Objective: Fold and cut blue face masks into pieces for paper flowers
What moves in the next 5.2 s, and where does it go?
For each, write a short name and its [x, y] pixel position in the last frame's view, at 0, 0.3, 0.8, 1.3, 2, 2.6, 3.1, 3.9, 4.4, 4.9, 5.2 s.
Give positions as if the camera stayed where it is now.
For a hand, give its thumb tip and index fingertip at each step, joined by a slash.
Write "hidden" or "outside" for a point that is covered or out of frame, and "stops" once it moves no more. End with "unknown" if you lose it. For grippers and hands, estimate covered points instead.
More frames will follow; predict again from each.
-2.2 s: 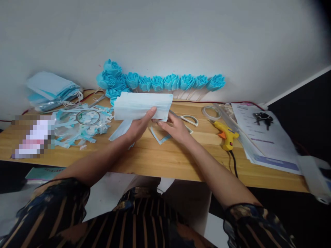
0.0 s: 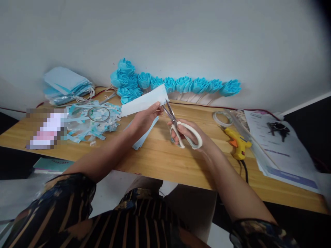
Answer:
white-handled scissors: [177, 125] [176, 123] [176, 123] [176, 123] [177, 121] [178, 121] [177, 122] [179, 120] stops
left hand: [162, 101]/[161, 106] [166, 105]/[163, 111] [162, 104]/[160, 107] [166, 107]/[162, 115] unknown
right hand: [176, 125]/[168, 126] [174, 125]/[167, 122] [174, 124]/[167, 122] [173, 124]/[166, 120] [173, 122]/[167, 120] [173, 122]/[167, 119] [175, 123]/[167, 119] [178, 120]/[169, 117] stops

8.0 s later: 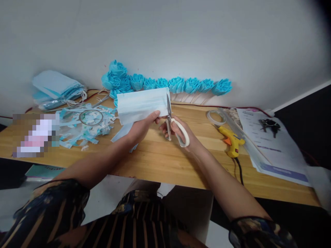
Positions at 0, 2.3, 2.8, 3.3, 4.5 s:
light blue pleated face mask: [143, 105] hidden hidden [148, 108] [150, 108]
right hand: [170, 121]/[162, 120] [167, 120]/[167, 126] [171, 120]/[166, 123] [173, 118]/[168, 122] [174, 117]/[173, 126]

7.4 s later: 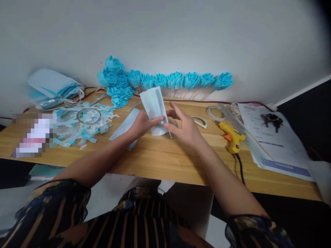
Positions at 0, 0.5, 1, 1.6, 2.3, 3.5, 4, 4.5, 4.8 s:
light blue pleated face mask: [155, 110] [161, 99] [162, 99] [169, 114] [165, 116] [166, 119] [166, 110] [171, 107] [172, 107]
left hand: [166, 117]/[163, 111] [155, 103]/[154, 100] [150, 99]/[151, 102] [161, 108]/[160, 110] [154, 102]/[150, 110] [154, 101]/[150, 110] [154, 101]/[160, 103] [164, 116]/[163, 105] [164, 115]/[164, 106]
right hand: [165, 121]/[167, 102] [175, 113]/[170, 110] [176, 112]/[172, 110] [178, 106]/[178, 112] [181, 105]/[183, 118] [183, 104]/[182, 116] [174, 109]/[173, 115] [186, 102]/[191, 118] [188, 101]/[193, 117]

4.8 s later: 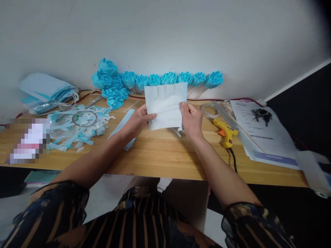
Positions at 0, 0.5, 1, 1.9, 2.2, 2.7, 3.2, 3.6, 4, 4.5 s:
light blue pleated face mask: [166, 106] [163, 109] [160, 113] [167, 108] [165, 110] [166, 111] [165, 111] [160, 114] stops
left hand: [159, 115]/[159, 106] [154, 106]/[157, 108] [146, 100]/[153, 100] [156, 111]/[160, 102] [158, 113]/[158, 104] [161, 119]/[158, 101] [158, 110]/[161, 109] [162, 116]/[162, 115] stops
right hand: [181, 100]/[187, 115] [176, 103]/[183, 117] [173, 105]/[181, 118] [178, 101]/[180, 115] [172, 106]/[173, 109] [166, 115]/[167, 109] [165, 115]/[165, 110] [161, 119]/[162, 113] [162, 116]/[161, 113] [162, 116]/[161, 115]

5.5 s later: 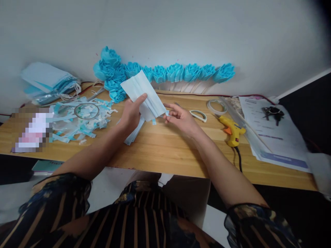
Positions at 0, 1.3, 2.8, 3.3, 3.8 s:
light blue pleated face mask: [143, 96] [142, 96] [144, 88] [132, 86] [136, 85]
white-handled scissors: [193, 114] [187, 116] [174, 119] [168, 119] [170, 112]
left hand: [149, 92]/[146, 91] [150, 95]/[146, 94] [153, 96]/[151, 90] [145, 91]/[140, 85] [147, 91]/[145, 87]
right hand: [164, 118]/[160, 105] [188, 120]/[189, 116] [172, 117]/[161, 119] [167, 117]/[157, 119] [166, 109]/[157, 112]

